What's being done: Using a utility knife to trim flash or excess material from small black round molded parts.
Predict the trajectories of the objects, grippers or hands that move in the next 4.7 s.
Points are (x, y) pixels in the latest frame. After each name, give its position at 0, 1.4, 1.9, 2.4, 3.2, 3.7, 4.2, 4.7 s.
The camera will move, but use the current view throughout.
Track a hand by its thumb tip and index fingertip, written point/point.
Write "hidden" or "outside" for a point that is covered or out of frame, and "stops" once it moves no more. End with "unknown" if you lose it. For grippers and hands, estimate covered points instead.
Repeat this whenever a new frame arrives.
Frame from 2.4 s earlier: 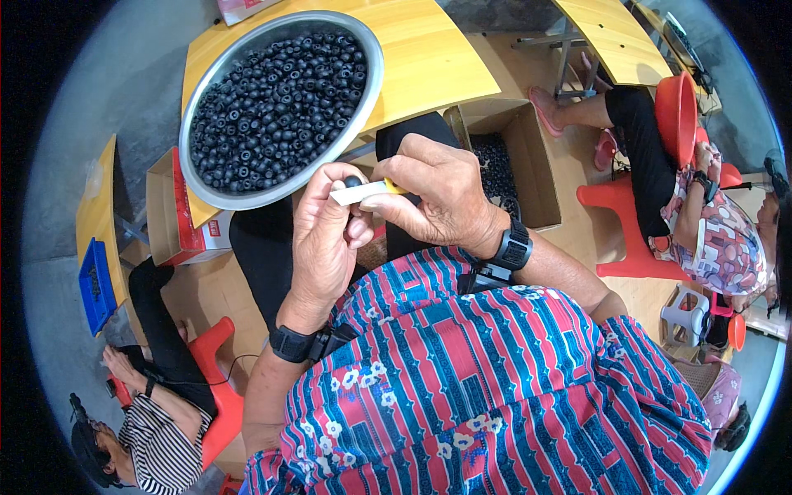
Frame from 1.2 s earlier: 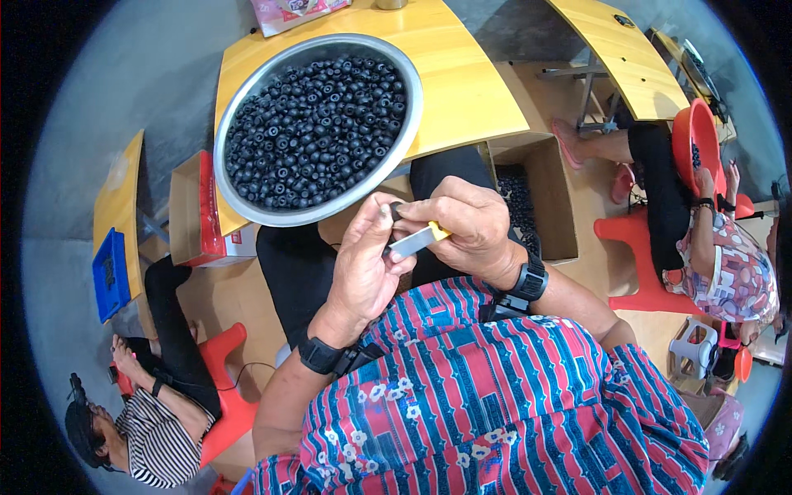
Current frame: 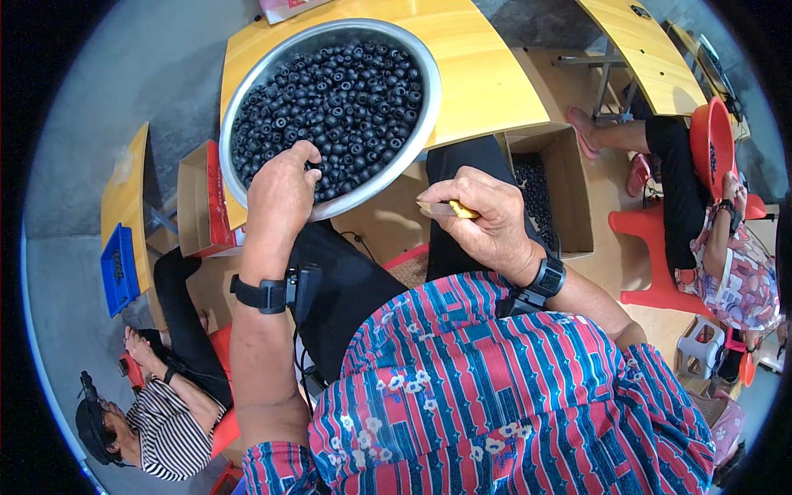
yellow utility knife: (454, 209) (436, 200) (434, 197) (445, 187) (420, 211) (418, 210) (417, 208) (430, 187)
small black round part: (313, 166) (409, 203) (404, 206) (393, 202) stops
left hand: (314, 172)/(311, 156) (395, 203)/(412, 183) (392, 202)/(415, 196) (379, 195)/(400, 201) (378, 200)/(400, 205) unknown
right hand: (434, 205)/(428, 198) (412, 219)/(398, 193) (408, 230)/(406, 199) (427, 204)/(427, 187) (415, 225)/(421, 201) (413, 224)/(425, 205) (412, 222)/(424, 205) (422, 196)/(430, 185)

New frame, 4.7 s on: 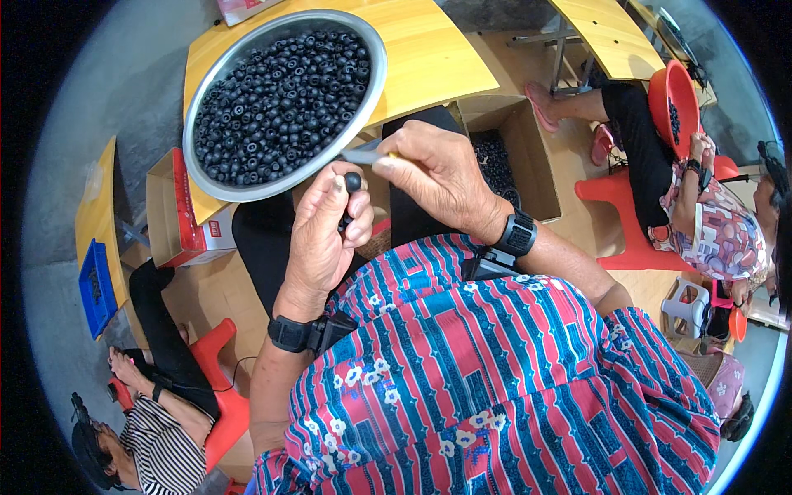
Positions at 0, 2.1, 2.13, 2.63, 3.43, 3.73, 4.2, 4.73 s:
yellow utility knife: (385, 158) (397, 173) (398, 175) (399, 214) (420, 163) (422, 164) (417, 149) (394, 166)
small black round part: (351, 182) (379, 142) (383, 139) hidden hidden hidden hidden hidden
small black round part: hidden hidden hidden hidden hidden (295, 128) (338, 148) (367, 176)
left hand: (335, 178)/(357, 182) (365, 142)/(380, 142) (369, 140)/(382, 140) (462, 120)/(484, 131) (286, 142)/(290, 117) (299, 133)/(299, 120) (330, 146)/(339, 143) (342, 170)/(366, 171)
right hand: (377, 168)/(386, 157) (403, 173)/(406, 156) (405, 176)/(407, 159) (414, 189)/(419, 172) (396, 167)/(400, 161) (398, 168)/(401, 160) (391, 168)/(383, 138) (371, 191)/(370, 167)

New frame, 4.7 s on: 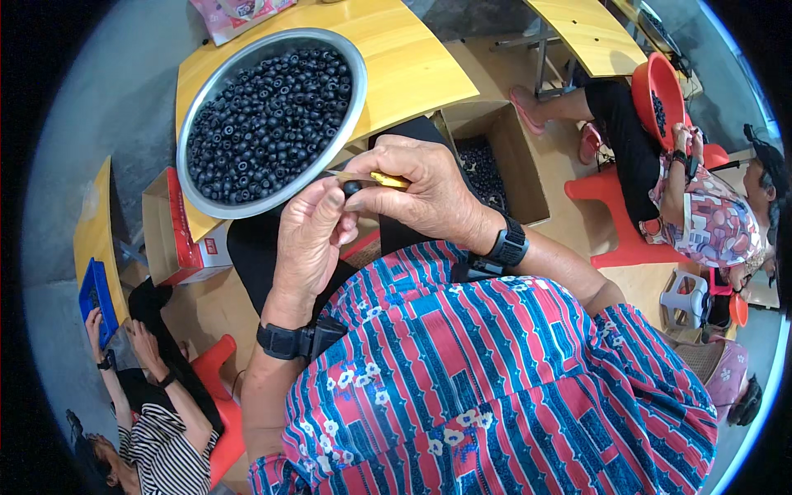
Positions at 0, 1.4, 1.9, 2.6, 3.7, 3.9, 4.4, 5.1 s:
yellow utility knife: (376, 178) (363, 199) (364, 201) (363, 198) (366, 158) (364, 158) (378, 178) (375, 201)
small black round part: (351, 189) (341, 193) (340, 195) (337, 194) (337, 197) (336, 195) (345, 190) (348, 187)
left hand: (328, 185)/(351, 185) (320, 197)/(345, 200) (322, 195)/(346, 202) (318, 197)/(346, 201) (318, 188)/(346, 196) (318, 189)/(344, 199) (325, 182)/(354, 185) (328, 179)/(357, 181)
right hand: (355, 204)/(354, 181) (363, 214)/(380, 194) (361, 216)/(380, 196) (360, 213)/(382, 194) (364, 182)/(380, 173) (369, 168)/(378, 168) (357, 201)/(344, 174) (362, 199)/(351, 178)

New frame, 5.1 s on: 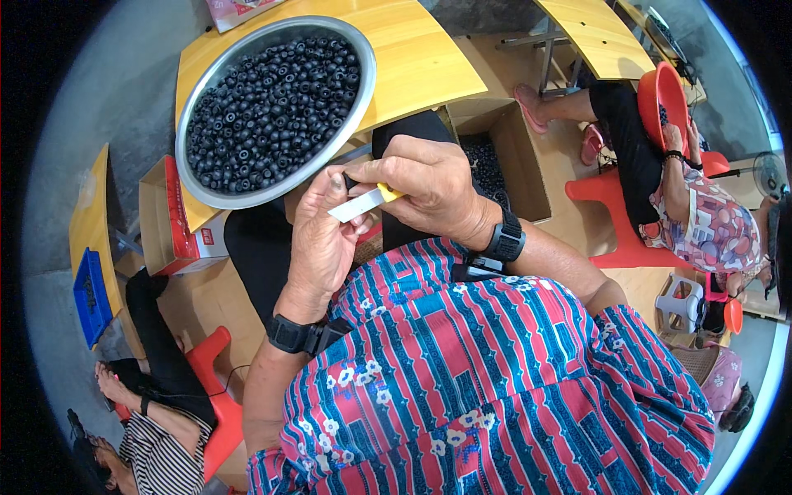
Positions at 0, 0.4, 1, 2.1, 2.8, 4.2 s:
yellow utility knife: (377, 197) (377, 192) (371, 189) (392, 158) (385, 188) hidden
left hand: (329, 172)/(359, 175) (321, 174)/(347, 180) (330, 186)/(356, 188) (332, 179)/(357, 185) (335, 176)/(360, 181) (328, 186)/(349, 189)
right hand: (363, 193)/(353, 172) (364, 211)/(379, 186) (363, 206)/(385, 186) (366, 183)/(365, 161) (370, 190)/(365, 177) unknown

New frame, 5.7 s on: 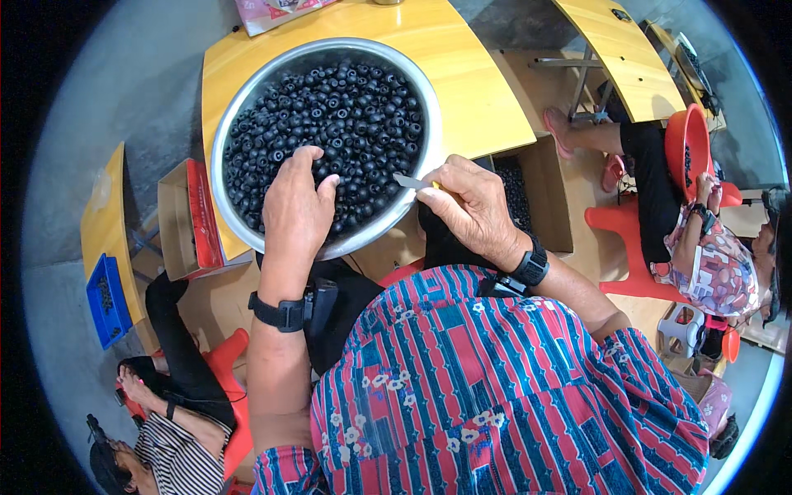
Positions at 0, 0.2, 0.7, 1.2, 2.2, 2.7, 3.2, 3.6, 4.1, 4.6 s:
yellow utility knife: (426, 186) (424, 180) (419, 180) (415, 187) (400, 161) (401, 201) (399, 190) (396, 187) (409, 146) (399, 180)
small black round part: hidden hidden (342, 171) (380, 198) (374, 170) (369, 184) (370, 182) (368, 179) (373, 186) (369, 180)
left hand: (327, 177)/(315, 152) (333, 174)/(321, 154) (352, 179)/(342, 167) (389, 202)/(381, 186) (356, 161)/(382, 168) (349, 175)/(378, 190) (348, 176)/(377, 190) (346, 172)/(373, 187) (353, 173)/(377, 193) (353, 167)/(385, 177)
right hand: (422, 197)/(427, 189) (420, 191)/(425, 184) (415, 191)/(422, 183) (392, 201)/(399, 192) (375, 179)/(386, 164) (395, 211)/(406, 195) (389, 205)/(404, 186) (386, 199)/(401, 183) (405, 156)/(417, 156) (384, 194)/(373, 165)

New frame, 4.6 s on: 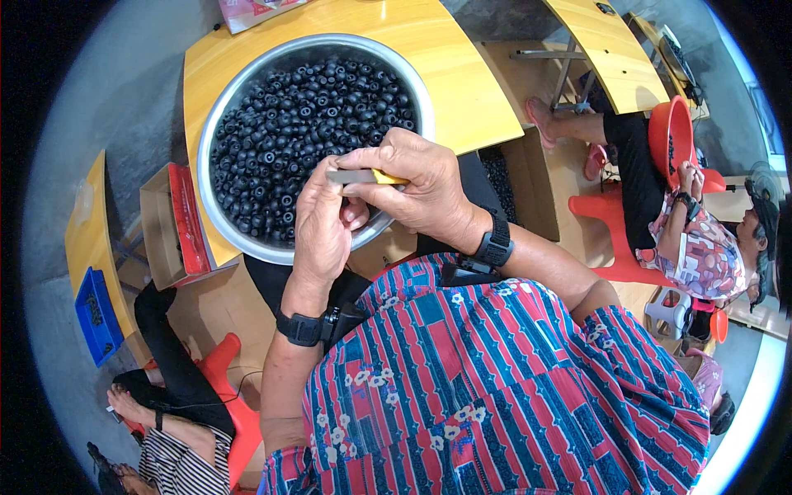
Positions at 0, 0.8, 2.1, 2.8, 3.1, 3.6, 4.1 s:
yellow utility knife: (372, 177) (363, 200) (370, 178) (377, 152) (376, 152) (375, 155) (385, 154)
small black round part: (342, 178) (336, 170) (339, 172) (325, 180) hidden hidden hidden
left hand: (325, 165)/(358, 174) (315, 160)/(347, 167) (318, 163)/(346, 181) (307, 166)/(337, 180) (278, 158)/(297, 147) (275, 173)/(269, 150) (328, 178)/(327, 155)
right hand: (358, 191)/(346, 162) (364, 188)/(337, 158) (359, 190)/(372, 174) (377, 160)/(385, 157) (377, 160)/(385, 158) (377, 162)/(383, 159) (380, 166)/(383, 155)

